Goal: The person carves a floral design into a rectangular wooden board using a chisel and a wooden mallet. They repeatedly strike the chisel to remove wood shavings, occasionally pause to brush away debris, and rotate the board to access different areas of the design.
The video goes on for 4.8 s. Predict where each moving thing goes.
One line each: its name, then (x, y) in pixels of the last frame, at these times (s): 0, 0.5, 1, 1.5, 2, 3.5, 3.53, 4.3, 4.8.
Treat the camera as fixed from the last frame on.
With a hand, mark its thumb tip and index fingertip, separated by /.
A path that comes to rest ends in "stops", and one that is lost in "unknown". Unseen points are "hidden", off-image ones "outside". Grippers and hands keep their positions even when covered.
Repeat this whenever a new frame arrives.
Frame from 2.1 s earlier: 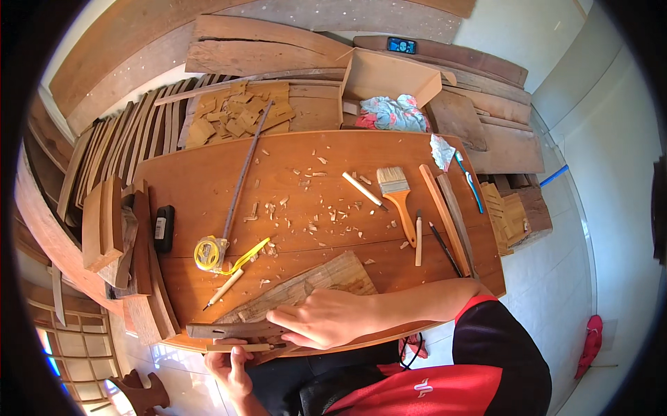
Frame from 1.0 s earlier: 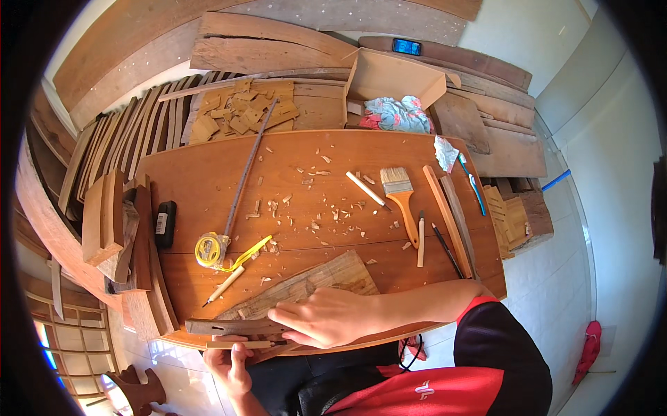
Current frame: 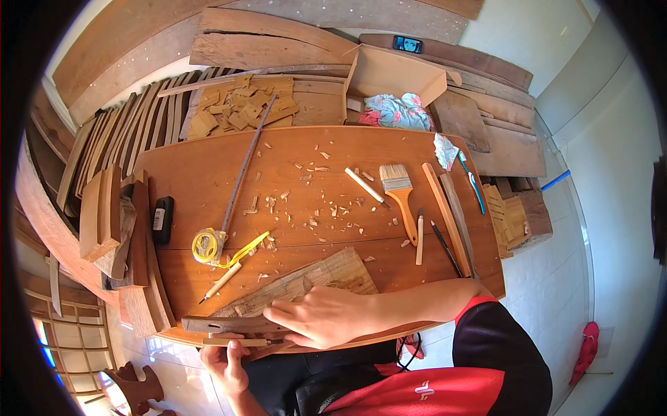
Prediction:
chisel with pale wooden handle: (245, 342) (246, 342) (247, 342) (247, 342) (246, 342) (245, 343) (246, 343) (249, 346) (271, 327)
long curved wooden mallet stick: (257, 326) (259, 325) (259, 325) (260, 325) (259, 325) (258, 325) (258, 325) (265, 212) (270, 225)
left hand: (231, 338)/(237, 338) (232, 337)/(240, 338) (234, 338)/(241, 339) (235, 338)/(241, 339) (233, 337)/(240, 338) (232, 337)/(240, 339) (232, 337)/(239, 339) (259, 345)/(259, 333) (284, 338)/(277, 319)
right hand: (290, 338)/(271, 308) (291, 338)/(274, 309) (293, 340)/(274, 308) (294, 340)/(274, 309) (291, 341)/(272, 308) (291, 342)/(271, 309) (292, 342)/(271, 309) (302, 252)/(299, 218) (307, 254)/(300, 219)

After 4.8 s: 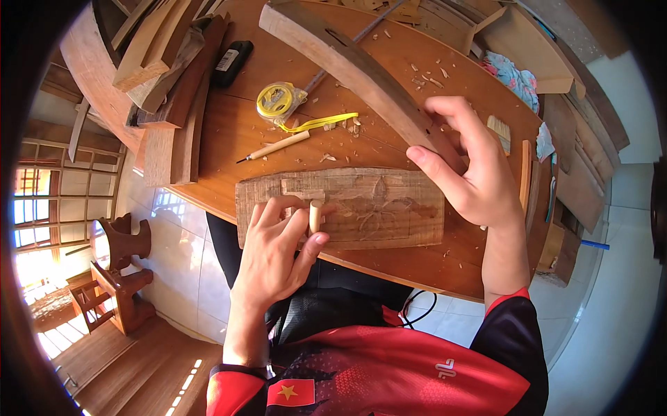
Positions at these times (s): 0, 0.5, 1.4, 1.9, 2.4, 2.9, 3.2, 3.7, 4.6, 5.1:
carved rectangular wooden board: (344, 209) (344, 209) (344, 209) (344, 209) (347, 209) (349, 207) (344, 202) (222, 117) (114, 180) (111, 181)
chisel with pale wooden handle: (315, 218) (333, 221) (280, 252) (206, 278) (224, 245) (219, 246) (171, 246) (39, 182) hidden hidden
long curved wooden mallet stick: (388, 99) (388, 126) (374, 137) (367, 141) (372, 140) (394, 129) (431, 109) (443, 100) (362, 249) (412, 146)
left hand: (324, 237)/(326, 212) (344, 233)/(338, 214) (283, 241)/(293, 240) (193, 272)/(215, 262) (240, 235)/(242, 245) (241, 228)/(232, 250) (196, 214)/(196, 246) (48, 109)/(71, 110) unknown
right hand: (415, 151)/(425, 110) (398, 160)/(407, 116) (385, 172)/(386, 130) (376, 169)/(375, 132) (382, 167)/(382, 131) (398, 153)/(404, 124) (431, 127)/(437, 105) (447, 121)/(455, 96) (379, 261)/(377, 245) (420, 164)/(425, 147)

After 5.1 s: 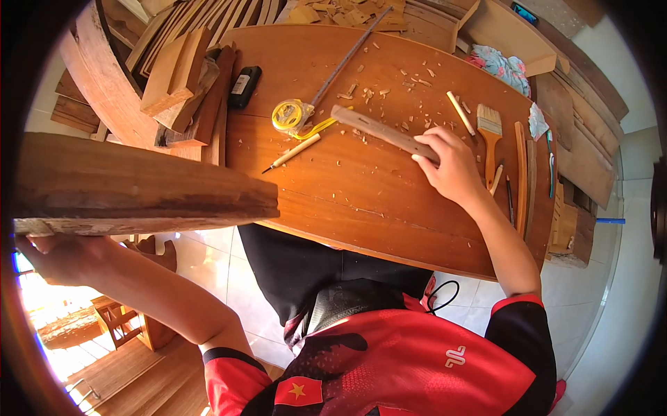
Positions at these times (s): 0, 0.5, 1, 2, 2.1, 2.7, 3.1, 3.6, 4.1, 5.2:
carved rectangular wooden board: (151, 189) (305, 151) (353, 185) (351, 185) (345, 186) (346, 184) (350, 187) (352, 198) (344, 194) (344, 194)
chisel with pale wooden handle: hidden (297, 20) (432, 123) hidden hidden hidden (340, 189) (330, 196) (329, 140) (362, 137)
long curved wooden mallet stick: (409, 144) (450, 159) (481, 168) (458, 161) (453, 159) (456, 151) (461, 147) (459, 148) (471, 141) (489, 163)
right hand: (418, 159)/(420, 143) (462, 187)/(465, 170) (486, 203)/(490, 186) (470, 193)/(469, 174) (466, 193)/(468, 174) (468, 182)/(474, 167) (471, 169)/(479, 154) (471, 174)/(479, 158) (479, 168)/(489, 154) (500, 164)/(482, 162)

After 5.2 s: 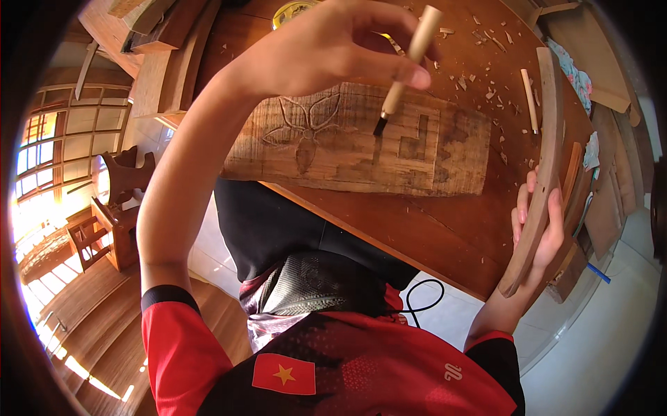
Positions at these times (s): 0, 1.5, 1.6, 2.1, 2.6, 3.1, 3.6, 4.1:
chisel with pale wooden handle: (407, 71) (469, 139) (467, 140) (460, 142) (454, 143) (447, 135) (442, 136) (438, 136)
long curved wooden mallet stick: (546, 177) (537, 245) (516, 231) (522, 240) (526, 244) (524, 243) (494, 234) (481, 239)
left hand: (418, 82)/(427, 56) (450, 154)/(478, 135) (449, 154)/(473, 134) (440, 155)/(484, 136) (442, 157)/(480, 143) (445, 151)/(470, 132) (440, 155)/(466, 138) (437, 145)/(458, 130)
right hand: (559, 186)/(536, 170) (511, 280)/(503, 244) (493, 274)/(487, 244) (501, 272)/(490, 241) (505, 269)/(490, 242) (507, 268)/(491, 243) (499, 262)/(480, 239) (482, 266)/(464, 244)

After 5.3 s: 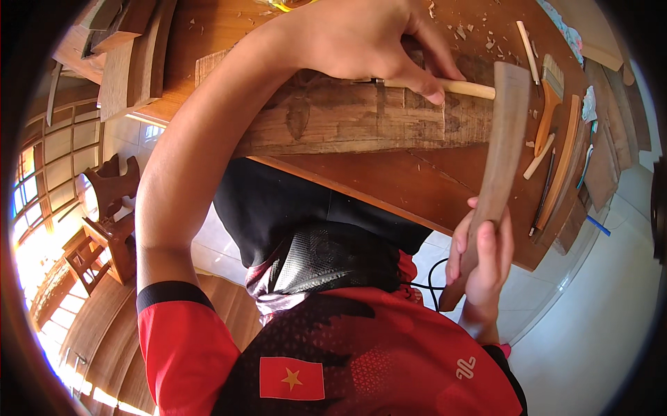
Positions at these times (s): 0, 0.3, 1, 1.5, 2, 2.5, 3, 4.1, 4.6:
chisel with pale wooden handle: (440, 85) (441, 87) (433, 82) (431, 74) (360, 31) outside (294, 40) (268, 45) (268, 43)
long curved wooden mallet stick: (494, 189) (504, 187) (494, 184) (502, 179) (515, 169) (472, 78) (400, 40) (415, 67) (427, 76)
left hand: (441, 94)/(459, 79) (442, 97)/(457, 82) (438, 88)/(445, 78) (433, 84)/(443, 64) (390, 15)/(371, 2) outside (306, 52)/(294, 50) (286, 38)/(275, 43) (284, 42)/(276, 42)
right hand: (497, 222)/(475, 196) (501, 220)/(478, 195) (498, 211)/(476, 189) (503, 203)/(479, 181) (519, 190)/(491, 167) (429, 122)/(452, 83) (365, 87)/(394, 47) (385, 102)/(406, 66) (382, 90)/(408, 68)

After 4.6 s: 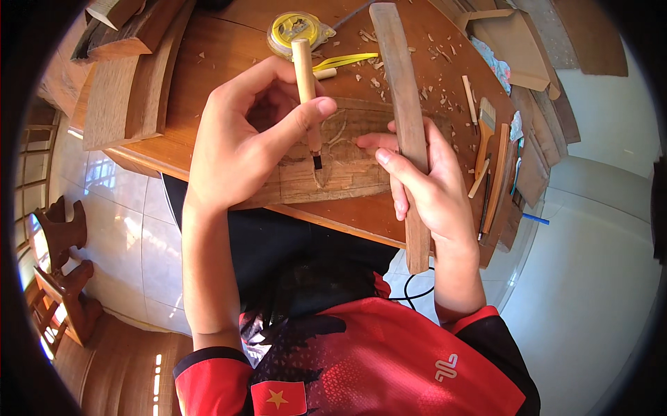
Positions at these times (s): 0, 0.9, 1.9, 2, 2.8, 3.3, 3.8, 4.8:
chisel with pale wooden handle: (310, 102) (345, 94) (430, 126) (431, 130) (424, 129) (425, 135) (421, 131) (401, 111)
long curved wooden mallet stick: (411, 135) (460, 148) (505, 179) (520, 192) (485, 199) (477, 199) (475, 196) (449, 183)
left hand: (328, 105)/(313, 101) (356, 109)/(351, 91) (435, 144)/(442, 130) (440, 146)/(445, 132) (440, 145)/(437, 129) (433, 149)/(427, 131) (427, 144)/(424, 127) (413, 122)/(404, 111)
right hand: (383, 147)/(392, 127) (446, 159)/(444, 141) (504, 210)/(481, 185) (516, 211)/(492, 185) (487, 216)/(457, 205) (477, 216)/(449, 209) (470, 218)/(441, 210) (470, 198)/(442, 194)

